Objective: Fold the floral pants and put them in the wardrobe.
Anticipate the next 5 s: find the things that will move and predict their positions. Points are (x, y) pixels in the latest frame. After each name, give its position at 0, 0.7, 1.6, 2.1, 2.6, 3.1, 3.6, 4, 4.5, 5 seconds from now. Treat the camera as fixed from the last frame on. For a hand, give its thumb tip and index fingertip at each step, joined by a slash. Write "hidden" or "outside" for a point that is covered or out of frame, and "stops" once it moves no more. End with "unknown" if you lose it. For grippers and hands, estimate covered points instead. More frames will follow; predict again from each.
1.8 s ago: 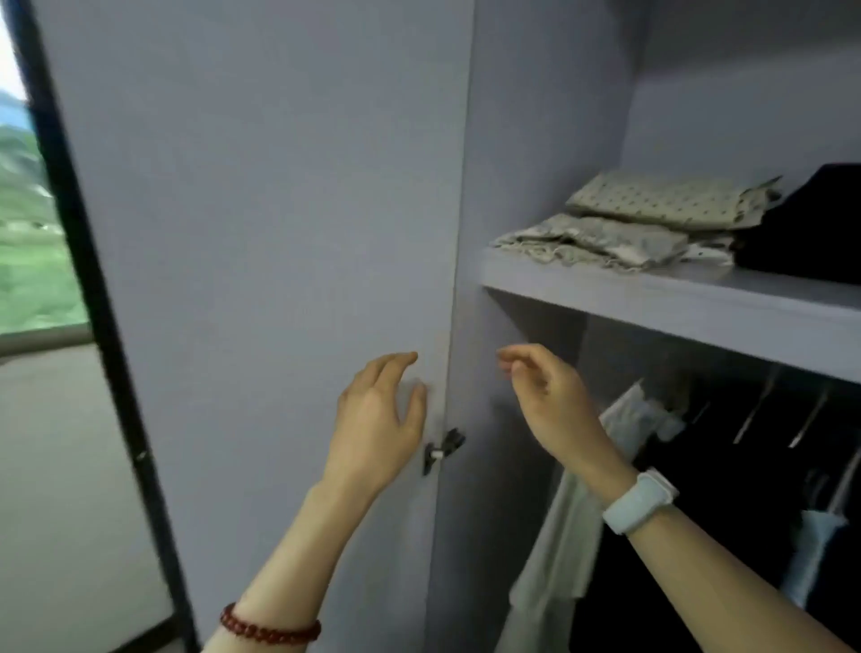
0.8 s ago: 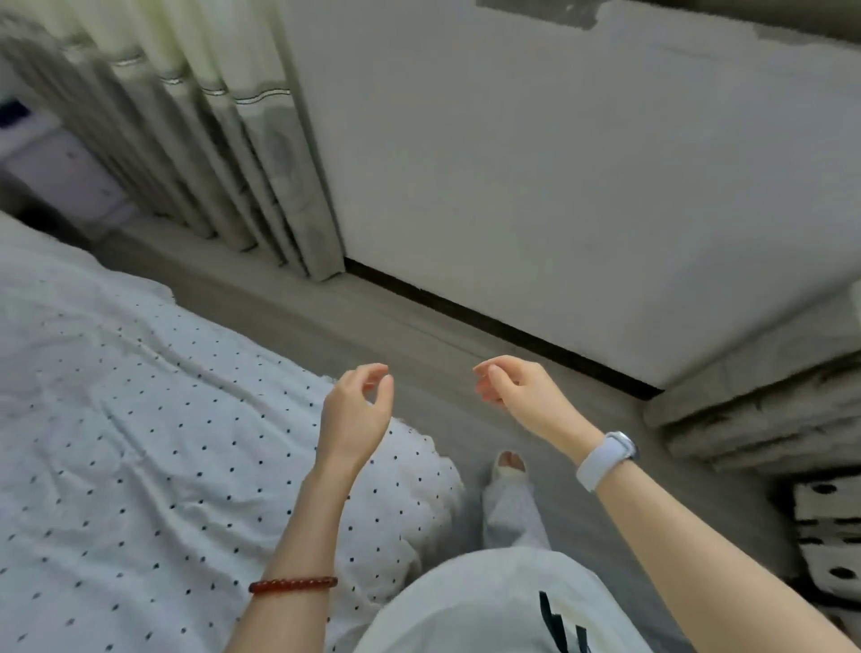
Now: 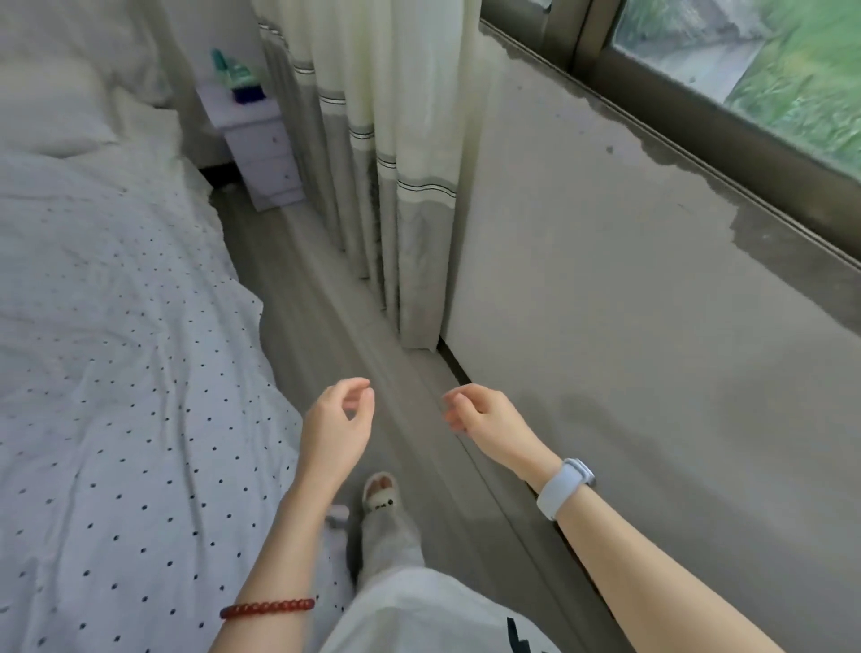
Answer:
left hand: (368, 386)/(372, 378) (31, 227)/(36, 227) outside outside outside outside outside outside outside outside
right hand: (458, 393)/(441, 400) (134, 211)/(124, 225) (1, 257)/outside outside outside outside outside outside outside outside

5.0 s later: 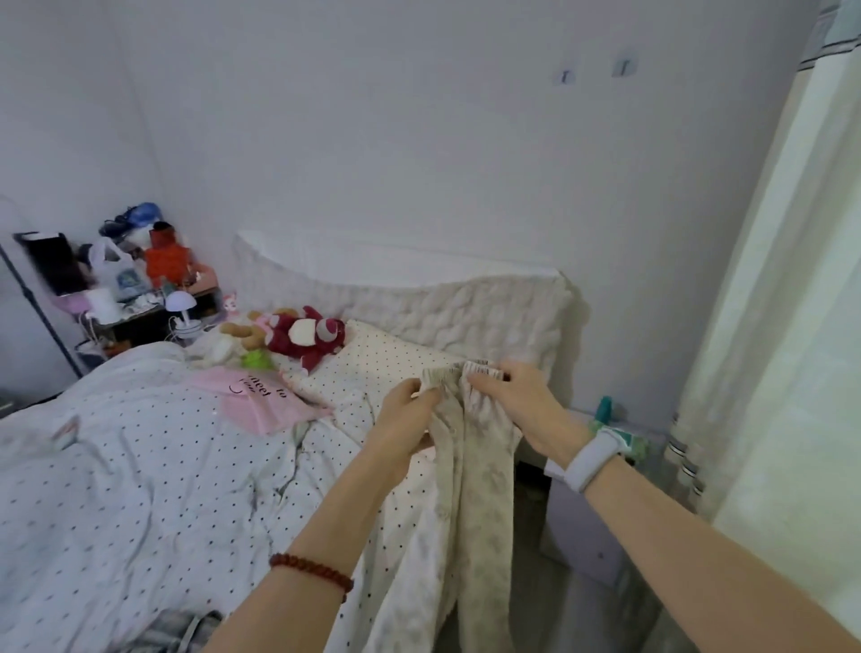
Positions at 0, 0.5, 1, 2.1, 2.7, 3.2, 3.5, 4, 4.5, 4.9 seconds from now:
cream floral pants: (464, 518) (422, 541) (412, 517) (172, 349) (181, 473) (238, 498) (255, 512) (306, 565) (301, 559) (303, 577)
left hand: (436, 391)/(448, 388) (416, 405)/(420, 392) (350, 377)/(368, 358) (83, 261)/(90, 269) (108, 422)/(117, 423) (193, 482)/(189, 486) (267, 533)/(265, 524) (358, 630)/(357, 612) (293, 594)/(293, 591) (230, 554)/(224, 555)
right hand: (465, 375)/(471, 392) (456, 404)/(411, 394) (429, 358)/(422, 343) (146, 236)/(159, 248) (156, 373)/(162, 391) (237, 441)/(236, 435) (306, 482)/(296, 472) (405, 566)/(391, 553) (348, 529)/(339, 522) (276, 511)/(256, 507)

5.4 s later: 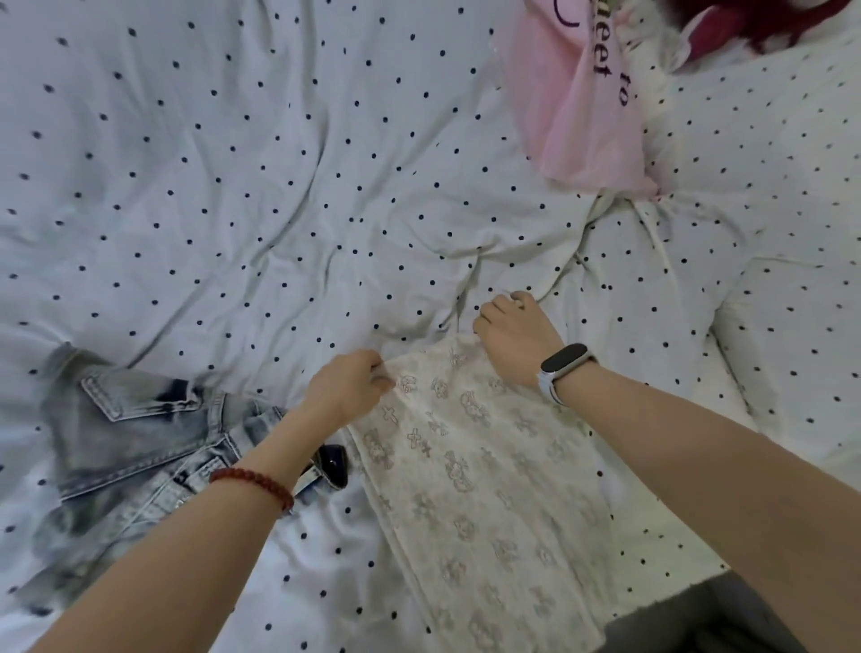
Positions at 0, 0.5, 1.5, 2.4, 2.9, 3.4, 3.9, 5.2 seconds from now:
cream floral pants: (478, 491) (478, 435) (543, 588) (556, 617) (534, 610) outside outside hidden
left hand: (389, 376)/(377, 378) (367, 270)/(362, 275) (417, 439)/(416, 431) outside (501, 575)/(472, 543) (468, 602)/(472, 589) outside unknown
right hand: (499, 338)/(487, 328) (543, 242)/(520, 229) (646, 405)/(634, 401) (636, 623)/(617, 591) (561, 538)/(542, 470) (612, 566)/(611, 545) outside/(655, 614) unknown

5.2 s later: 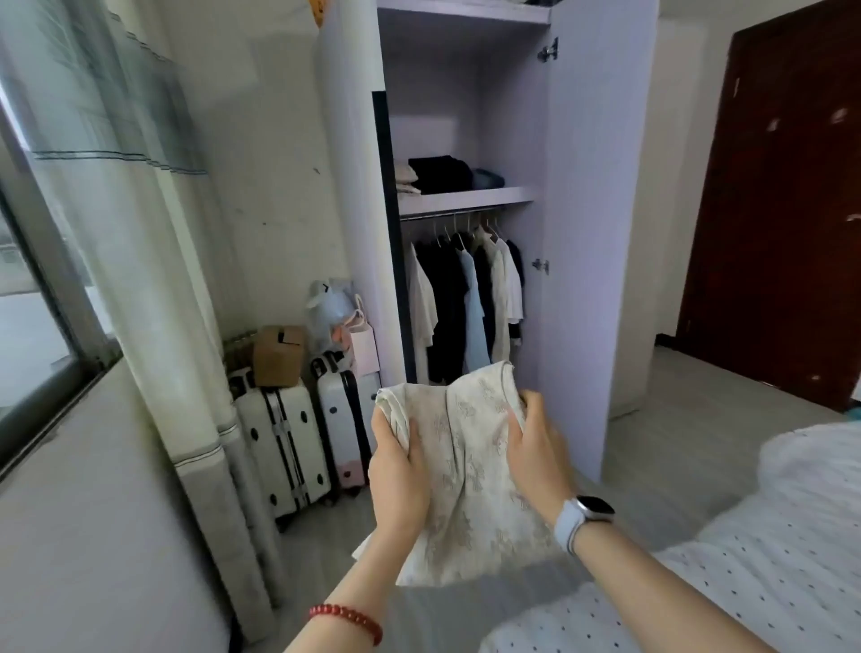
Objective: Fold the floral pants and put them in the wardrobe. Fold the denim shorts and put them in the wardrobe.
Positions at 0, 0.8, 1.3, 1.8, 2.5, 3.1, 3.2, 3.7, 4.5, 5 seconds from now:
cream floral pants: (460, 478) (455, 286) (481, 222) (423, 181) (387, 189) (388, 188) (390, 186) (418, 181) hidden hidden
left hand: (411, 416)/(389, 395) (428, 253)/(427, 230) (451, 195)/(445, 187) (392, 147)/(386, 139) (366, 175)/(360, 169) (383, 184)/(374, 180) (382, 179)/(375, 170) (419, 242)/(407, 237) (450, 517)/(441, 533) outside
right hand: (514, 411)/(511, 402) (491, 261)/(495, 261) (512, 200)/(515, 203) (444, 156)/(446, 160) (402, 175)/(406, 171) (391, 188)/(388, 190) (394, 182)/(391, 184) (430, 237)/(423, 235) (412, 477)/(418, 482) outside

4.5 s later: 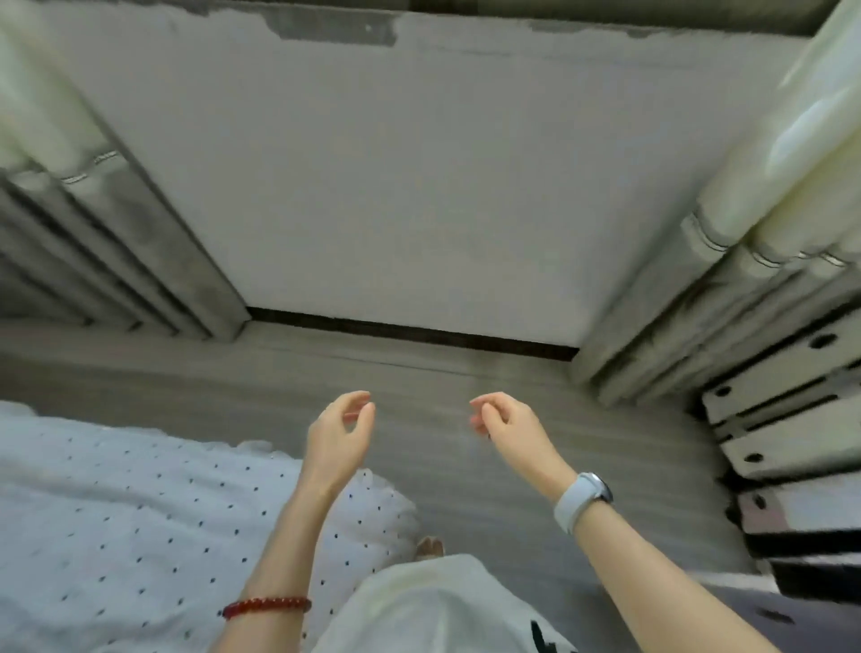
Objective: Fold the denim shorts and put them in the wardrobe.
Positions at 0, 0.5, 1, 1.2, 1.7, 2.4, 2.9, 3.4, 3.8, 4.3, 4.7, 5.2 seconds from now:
left hand: (370, 402)/(371, 391) (183, 304)/(186, 300) (89, 268)/(89, 269) outside outside outside outside outside outside outside outside outside
right hand: (486, 408)/(468, 409) (300, 283)/(292, 293) (161, 245)/(156, 254) (55, 288)/(44, 293) outside outside outside outside outside outside outside outside

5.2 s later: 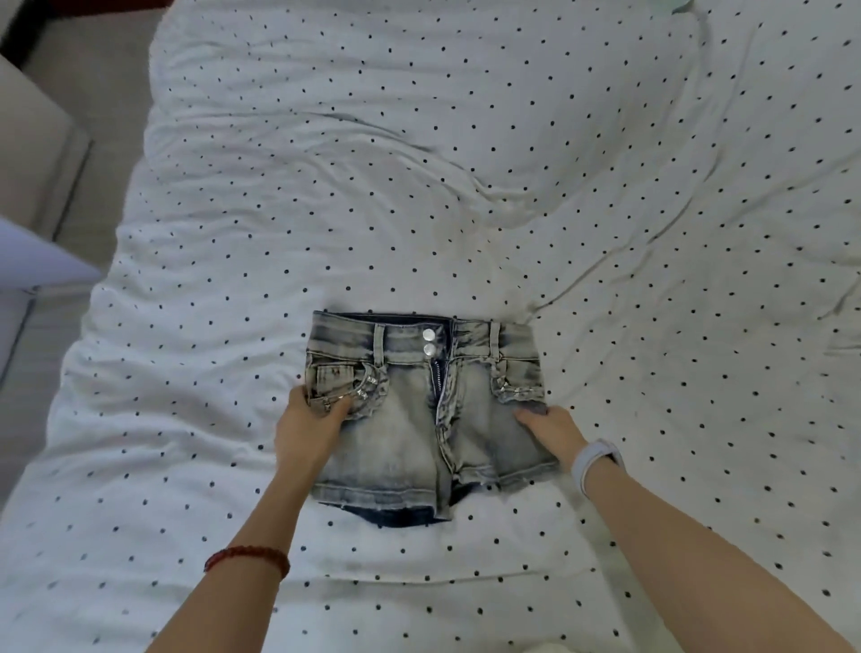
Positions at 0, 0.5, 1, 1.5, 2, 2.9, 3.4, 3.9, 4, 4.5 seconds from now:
faded denim shorts: (428, 411) (382, 416) (383, 424) (364, 437) (383, 494) (374, 450) (25, 533) outside outside outside
left hand: (347, 395)/(316, 392) (310, 406)/(345, 413) (340, 410)/(328, 410) (295, 415)/(268, 389) (317, 511)/(309, 487) (303, 447)/(272, 432) outside unknown
right hand: (516, 411)/(518, 420) (341, 447)/(337, 395) (376, 441)/(371, 402) (394, 424)/(433, 369) (410, 477)/(420, 439) (387, 426)/(420, 376) outside/(11, 398) outside outside unknown

